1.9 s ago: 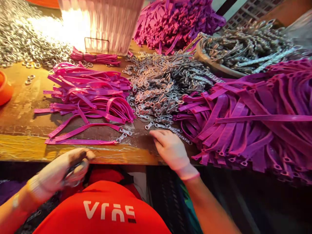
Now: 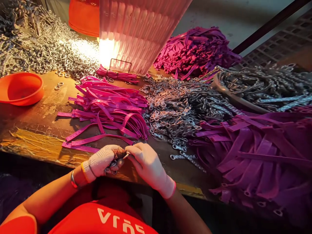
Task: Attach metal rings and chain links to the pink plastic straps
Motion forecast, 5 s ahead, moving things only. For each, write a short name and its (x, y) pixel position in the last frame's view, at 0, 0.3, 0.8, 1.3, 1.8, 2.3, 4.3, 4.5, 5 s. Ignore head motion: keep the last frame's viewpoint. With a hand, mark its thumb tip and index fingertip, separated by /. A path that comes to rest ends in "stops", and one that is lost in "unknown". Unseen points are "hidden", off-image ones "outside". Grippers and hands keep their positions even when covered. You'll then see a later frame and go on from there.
handful of metal rings: (112, 168) (115, 169) (121, 158) (118, 158) (115, 159) (112, 159) hidden (105, 147) (119, 157)
pink plastic strap: hidden hidden hidden hidden (157, 147) (137, 148) (110, 152) (121, 162) (121, 162)
metal chain link: (126, 156) (129, 155) (135, 153) (149, 150) (163, 148) (133, 154) (133, 154) (137, 153) hidden
metal chain link: hidden hidden hidden hidden hidden hidden hidden (158, 129) (136, 142)
left hand: (127, 152)/(122, 159) (129, 156)/(124, 165) (134, 138)/(130, 147) (130, 133)/(133, 133) (134, 143)/(139, 143) (127, 145)/(123, 151) unknown
right hand: (130, 155)/(125, 151) (130, 156)/(132, 166) (142, 149)/(135, 151) (121, 149)/(122, 145) (159, 151)/(157, 143) (134, 151)/(128, 143) (137, 150)/(143, 147) (159, 132)/(159, 129) (142, 141)/(138, 135)

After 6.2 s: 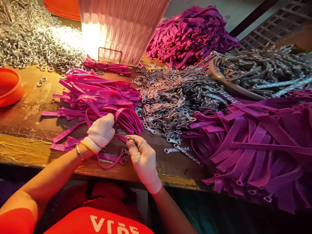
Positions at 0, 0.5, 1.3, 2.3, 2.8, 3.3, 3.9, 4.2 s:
handful of metal rings: hidden hidden (102, 163) hidden hidden hidden (106, 148) (107, 152)
pink plastic strap: (119, 137) (118, 138) (117, 160) (129, 176) (130, 182) (98, 149) (93, 153) (93, 153)
metal chain link: (133, 142) (122, 152) (126, 161) (129, 156) (128, 156) (121, 151) (126, 155) hidden
metal chain link: hidden hidden hidden hidden hidden hidden (147, 134) (109, 149)
left hand: (109, 126)/(112, 121) (104, 137)/(110, 126) (115, 143)/(118, 149) (130, 161)/(126, 168) (132, 169)/(128, 177) (80, 140)/(86, 131) (110, 139)/(114, 133) (114, 141)/(116, 138)
right hand: (130, 141)/(128, 137) (124, 151)/(120, 152) (127, 164)/(122, 155) (132, 163)/(129, 151) (132, 167)/(139, 167) (128, 148)/(133, 143) (147, 136)/(146, 135) (115, 154)/(105, 147)

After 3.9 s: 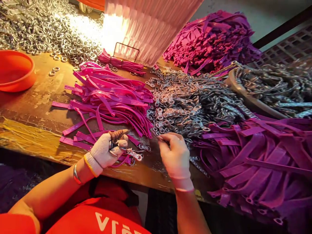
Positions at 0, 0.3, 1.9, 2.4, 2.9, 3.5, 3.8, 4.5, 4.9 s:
handful of metal rings: (116, 147) (117, 151) hidden hidden hidden hidden hidden (105, 153) (112, 160)
pink plastic strap: hidden hidden (117, 114) (128, 138) (137, 138) (132, 134) (109, 142) (90, 130) (90, 130)
metal chain link: (159, 137) (121, 149) (125, 140) (131, 146) (136, 152) (124, 161) (134, 155) (139, 152) hidden
metal chain link: hidden hidden hidden hidden hidden hidden hidden (156, 127) (126, 147)
left hand: (120, 137)/(126, 132) (126, 140)/(127, 137) (113, 121)/(119, 121) (130, 150)/(120, 157) (128, 156)/(126, 161) (113, 157)/(118, 160) unknown
right hand: (159, 139)/(158, 138) (127, 155)/(118, 146) (125, 142)/(120, 133) (130, 151)/(126, 145) (132, 154)/(128, 141) (122, 160)/(129, 160) (124, 157)/(133, 154) (156, 129)/(153, 125) (125, 150)/(120, 144)

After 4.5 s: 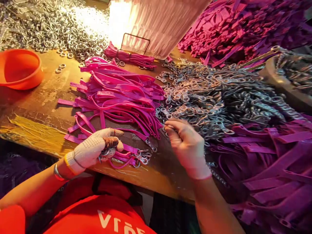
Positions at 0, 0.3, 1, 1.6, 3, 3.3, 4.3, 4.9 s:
handful of metal rings: (107, 153) (114, 162) hidden hidden hidden hidden (80, 144) hidden
pink plastic strap: hidden hidden hidden hidden (118, 163) (133, 174) (103, 149) (98, 136)
metal chain link: (165, 127) (130, 147) (134, 151) (123, 144) (129, 162) (135, 160) (132, 170) (138, 179)
left hand: (122, 139)/(123, 137) (131, 143)/(123, 149) (124, 146)/(126, 147) (101, 133)/(108, 128) (128, 224)/outside (124, 195)/(132, 196) (86, 122)/(101, 118) (70, 125)/(79, 116)
right hand: (165, 129)/(161, 125) (129, 152)/(123, 144) (133, 154)/(128, 148) (120, 148)/(120, 147) (122, 169)/(118, 169) (127, 171)/(120, 169) (133, 175)/(126, 171) (137, 181)/(133, 171)

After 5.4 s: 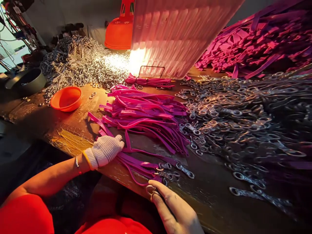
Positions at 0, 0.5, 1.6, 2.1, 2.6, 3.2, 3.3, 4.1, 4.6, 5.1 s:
handful of metal rings: hidden hidden hidden hidden (135, 160) (133, 167) (131, 170) hidden hidden (114, 158)
pink plastic strap: (128, 158) (132, 159) (142, 159) (141, 166) (111, 143) (111, 143) (111, 143) hidden hidden hidden
metal chain link: (152, 191) (145, 173) (154, 160) (162, 164) (171, 169) (171, 169) (171, 169) hidden hidden hidden
metal chain link: hidden hidden hidden hidden hidden (195, 138) (195, 138) (148, 165) (125, 138) (130, 162)
left hand: (117, 144)/(118, 144) (132, 152)/(134, 154) (151, 163)/(149, 169) (143, 166)/(144, 171) (143, 138)/(151, 149) (146, 151)/(145, 156) (146, 152)/(141, 161) (148, 163)/(141, 167) (120, 136)/(123, 139) (120, 139)/(128, 138)
right hand: (153, 195)/(149, 182) (149, 176)/(143, 167) (156, 162)/(153, 153) (148, 169)/(151, 170) (190, 142)/(197, 142) (199, 142)/(199, 139) (199, 143)/(199, 139) (150, 165)/(143, 162) (127, 139)/(127, 137) (133, 161)/(127, 160)

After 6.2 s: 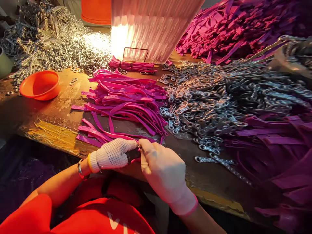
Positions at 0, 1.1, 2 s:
pink plastic strap: (124, 136) (120, 133) (95, 129)
left hand: (136, 156)/(141, 157) (101, 132)/(103, 126) (132, 133)/(135, 127)
right hand: (146, 149)/(141, 144) (147, 143)/(152, 139) (136, 145)/(127, 138)

